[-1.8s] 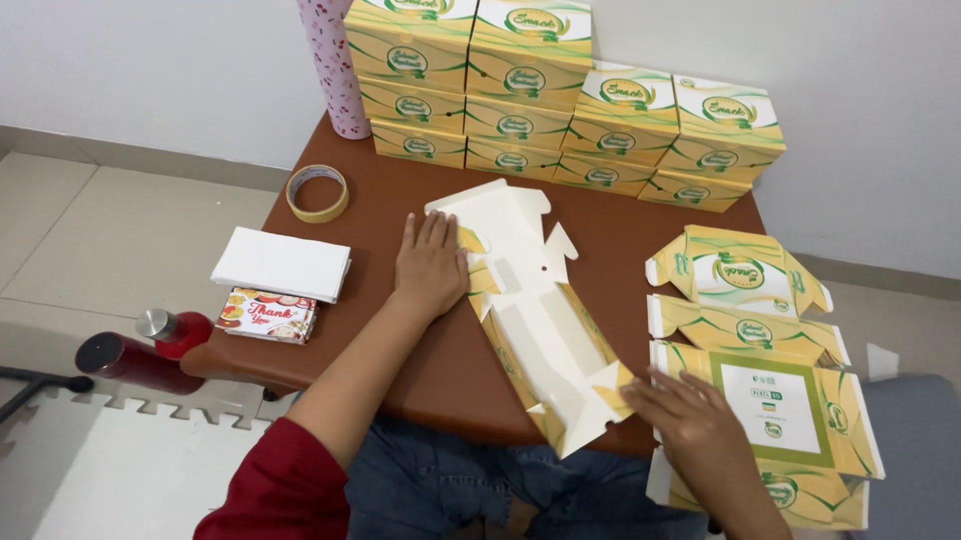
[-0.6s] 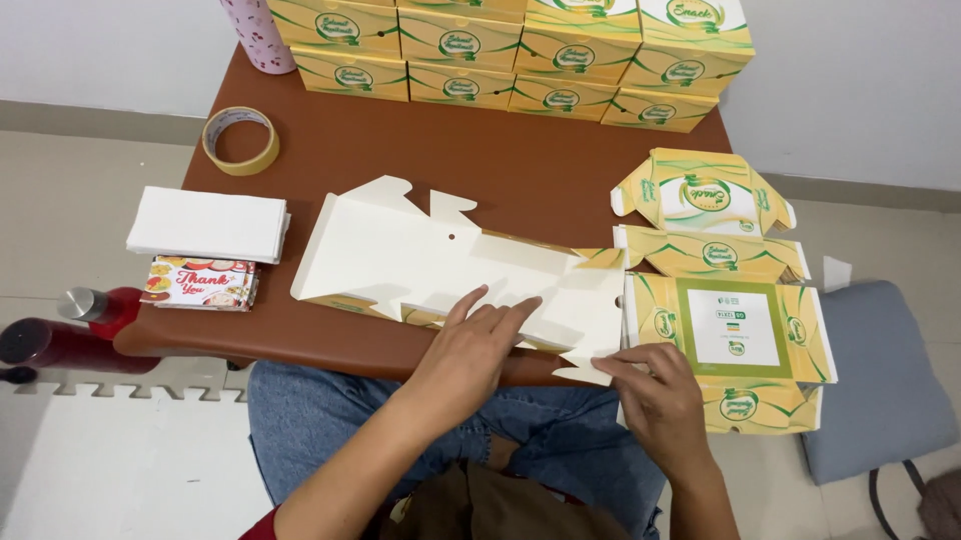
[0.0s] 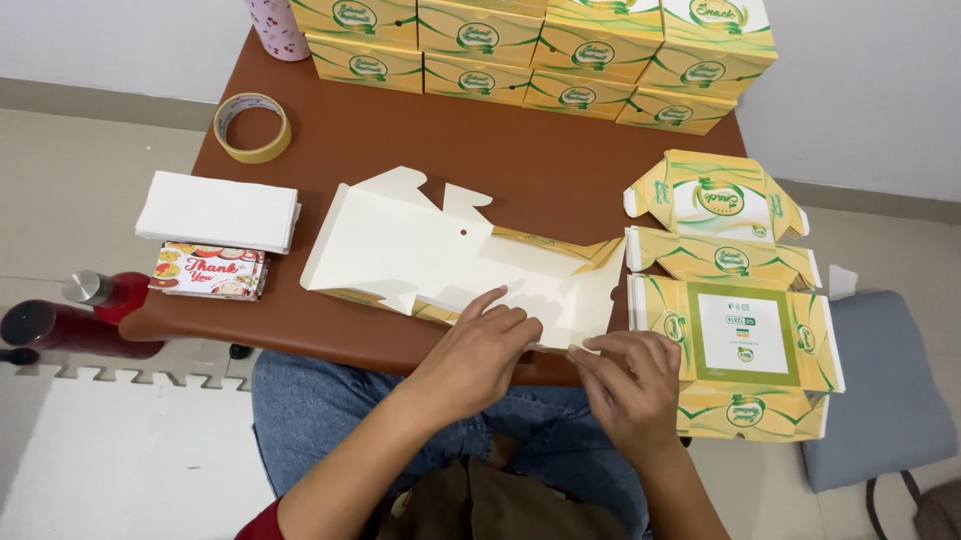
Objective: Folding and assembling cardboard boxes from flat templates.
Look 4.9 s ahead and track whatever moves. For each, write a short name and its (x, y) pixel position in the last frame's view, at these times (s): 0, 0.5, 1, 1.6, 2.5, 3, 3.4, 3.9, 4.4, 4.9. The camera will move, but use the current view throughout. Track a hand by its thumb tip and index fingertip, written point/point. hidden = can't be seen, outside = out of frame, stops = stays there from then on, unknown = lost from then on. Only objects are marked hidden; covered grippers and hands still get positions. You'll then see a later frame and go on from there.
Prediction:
yellow cardboard snack box: (463, 270) (464, 270) (465, 270) (513, 273) (467, 248) (478, 248) (479, 248) (484, 245) (489, 236) (490, 233)
left hand: (521, 343)/(528, 345) (518, 341)/(527, 345) (518, 352)/(538, 356) (439, 341)/(461, 291) (420, 373)/(413, 369) (430, 346)/(425, 344) (441, 335)/(440, 322) (444, 330)/(441, 316) (446, 334)/(445, 307) (444, 340)/(453, 319)
right hand: (579, 362)/(576, 353) (566, 356)/(570, 345) (612, 321)/(587, 315) (603, 390)/(606, 379) (483, 329)/(477, 318) (482, 328)/(472, 317) (498, 328)/(478, 305) (560, 305)/(558, 289) (537, 310)/(530, 292) (513, 312)/(507, 306)

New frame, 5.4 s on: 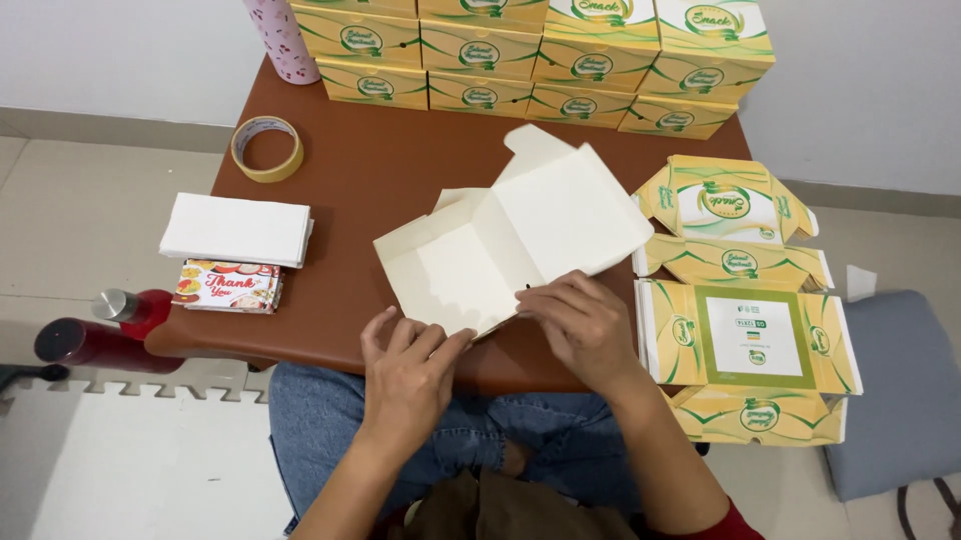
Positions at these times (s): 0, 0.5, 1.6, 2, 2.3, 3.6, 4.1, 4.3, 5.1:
yellow cardboard snack box: (503, 240) (496, 242) (505, 242) (509, 240) (551, 246) (529, 230) stops
white paper napkin: (236, 229) (236, 229) (236, 229) (236, 229) (236, 229) (236, 229) (246, 226) (239, 224) (499, 280)
left hand: (456, 348)/(467, 329) (483, 356)/(479, 338) (453, 301)/(455, 294) (489, 318)/(495, 315) (498, 328)/(505, 288) (298, 291)/(281, 255) (252, 257)/(252, 230) (252, 257)/(248, 228) (439, 281)/(416, 208)
right hand: (528, 313)/(519, 309) (524, 329)/(504, 323) (533, 346)/(529, 331) (531, 351)/(521, 334) (510, 380)/(522, 318) (371, 312)/(346, 300) (321, 252)/(293, 245) (315, 247)/(293, 245) (565, 270)/(552, 266)

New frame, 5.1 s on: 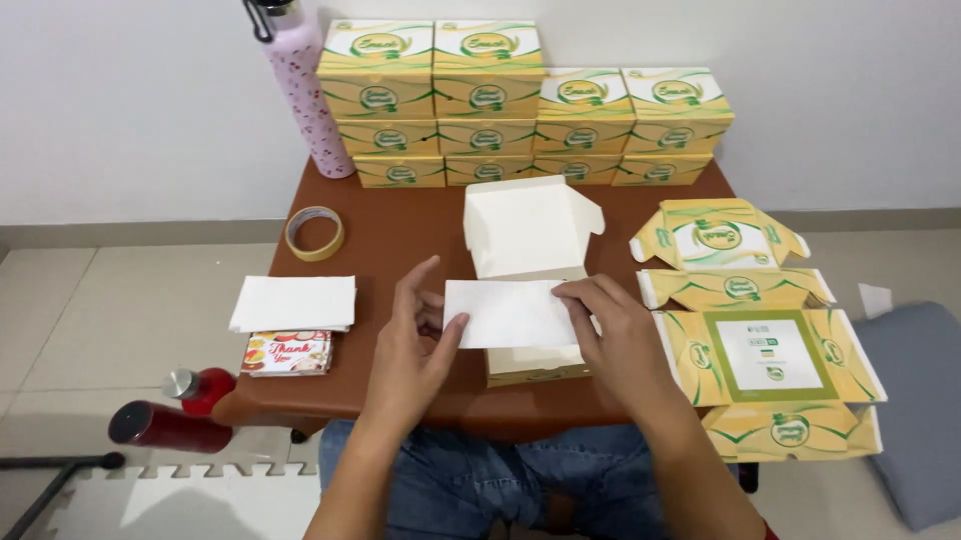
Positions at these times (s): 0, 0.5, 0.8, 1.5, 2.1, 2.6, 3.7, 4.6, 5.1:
yellow cardboard snack box: (529, 270) (529, 270) (529, 270) (541, 281) (553, 315) (550, 314) (549, 312) (540, 323) (546, 333)
white paper napkin: (509, 314) (540, 325) (540, 324) (564, 331) (564, 331) (564, 331) hidden hidden hidden
left hand: (459, 323)/(435, 263) (485, 322)/(500, 321) (486, 329)/(496, 319) (487, 237)/(478, 200) (481, 315)/(479, 273) (478, 326)/(487, 285) (483, 328)/(472, 285) (478, 347)/(471, 312) (476, 380)/(484, 319)
right hand: (567, 302)/(555, 300) (567, 303)/(561, 312) (574, 307)/(564, 311) (594, 214)/(606, 187) (620, 304)/(630, 253) (613, 312)/(600, 275) (618, 336)/(600, 290) (613, 346)/(595, 296) (619, 369)/(600, 317)

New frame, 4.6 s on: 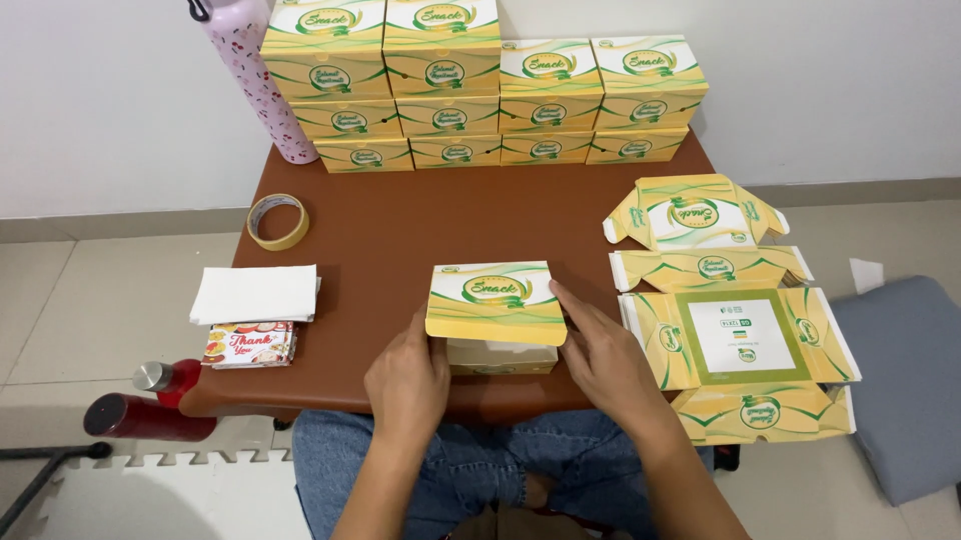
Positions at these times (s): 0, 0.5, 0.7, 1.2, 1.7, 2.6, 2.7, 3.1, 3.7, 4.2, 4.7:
yellow cardboard snack box: (494, 312) (496, 322) (488, 335) (485, 339) (490, 321) (496, 309) (507, 294) (561, 106) (544, 46) (554, 48) (554, 48)
left hand: (435, 337)/(428, 302) (429, 372)/(433, 310) (440, 410)/(435, 344) (463, 426)/(454, 386) (446, 383)/(445, 360) (449, 374)/(445, 342) (455, 354)/(454, 324) (499, 154)/(500, 122) (479, 102)/(501, 52) (511, 104)/(509, 36) (588, 373)/(573, 312)
right hand: (568, 333)/(550, 283) (574, 356)/(555, 304) (567, 363)/(559, 328) (555, 371)/(551, 344) (558, 359)/(550, 341) (564, 368)/(559, 332) (572, 353)/(568, 317) (628, 156)/(616, 129) (579, 122)/(598, 48) (586, 127)/(615, 42) (638, 353)/(656, 300)

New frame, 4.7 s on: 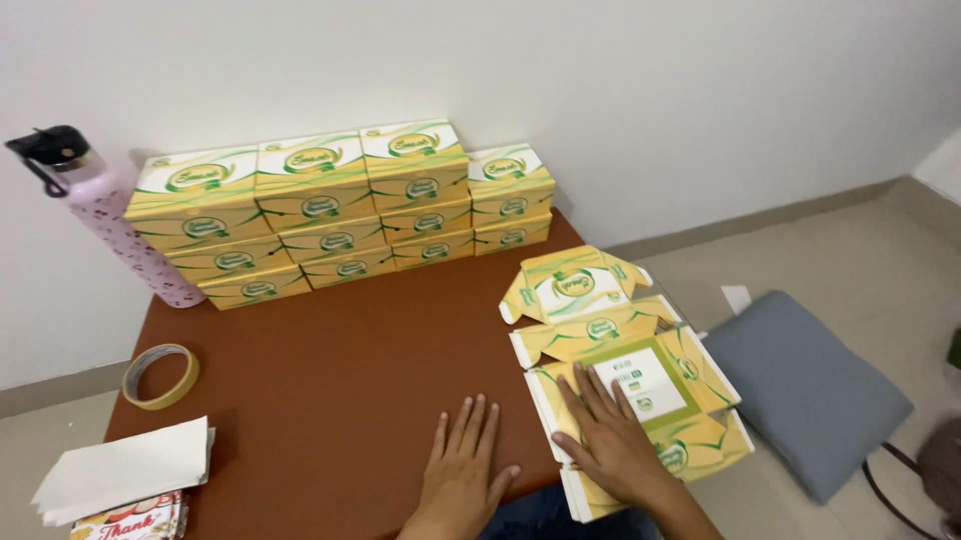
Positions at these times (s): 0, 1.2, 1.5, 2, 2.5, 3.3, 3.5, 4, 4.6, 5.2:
flat yellow snack box template: (623, 372) (612, 372) (613, 373) (613, 374) (620, 380) (465, 340) (436, 426) (409, 438) (394, 410) (395, 375)
left hand: (517, 468)/(490, 407) (593, 514)/(590, 459) (597, 516)/(584, 461) (596, 498)/(581, 464) (586, 489)/(568, 433) outside/(429, 477) outside/(397, 493) outside/(292, 509) outside/(328, 523) (342, 483)/(332, 449)
right hand: (558, 436)/(564, 378) (646, 503)/(644, 431) (657, 506)/(643, 428) (662, 502)/(641, 430) (676, 471)/(661, 451) (600, 450)/(628, 420) (522, 482)/(533, 452) (485, 526)/(487, 510) outside (435, 499)/(443, 434)

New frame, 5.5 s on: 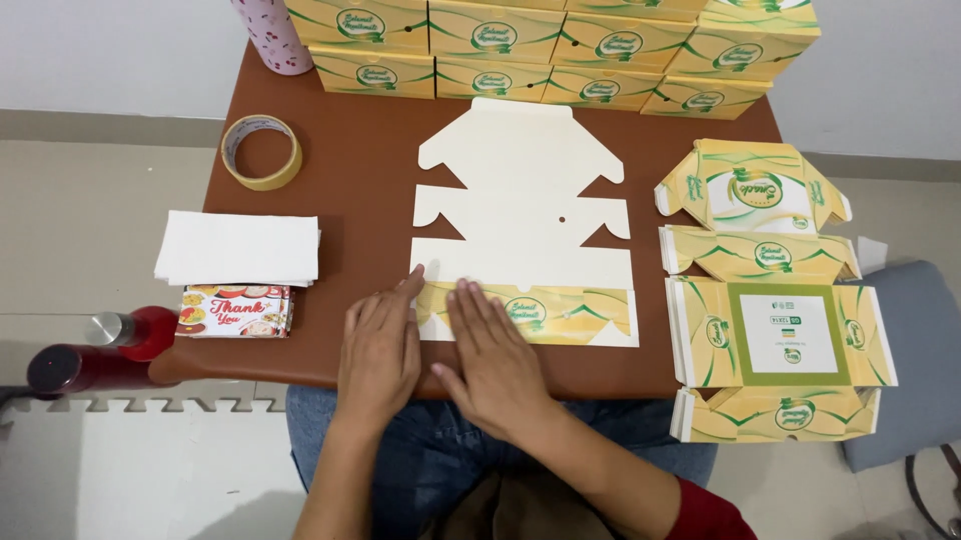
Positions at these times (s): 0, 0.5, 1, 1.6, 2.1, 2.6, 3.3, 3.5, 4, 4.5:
flat yellow snack box template: (522, 228) (522, 232) (523, 265) (520, 319) (510, 304) (519, 298) (515, 300) (518, 300) (502, 295) (500, 301)
left hand: (409, 322)/(421, 272) (452, 330)/(436, 281) (482, 427)/(445, 319) (397, 361)/(374, 333) (412, 332)/(397, 308) (419, 354)/(388, 308) (384, 341)/(399, 303) (385, 347)/(400, 305) (444, 380)/(399, 302) (415, 300)/(393, 261)
right hand: (438, 364)/(454, 294) (526, 372)/(546, 305) (556, 400)/(582, 315) (635, 369)/(668, 325) (566, 338)/(553, 282) (481, 325)/(463, 274) (500, 416)/(517, 354) (417, 418)/(425, 353) (568, 310)/(574, 266) (552, 358)/(584, 313)

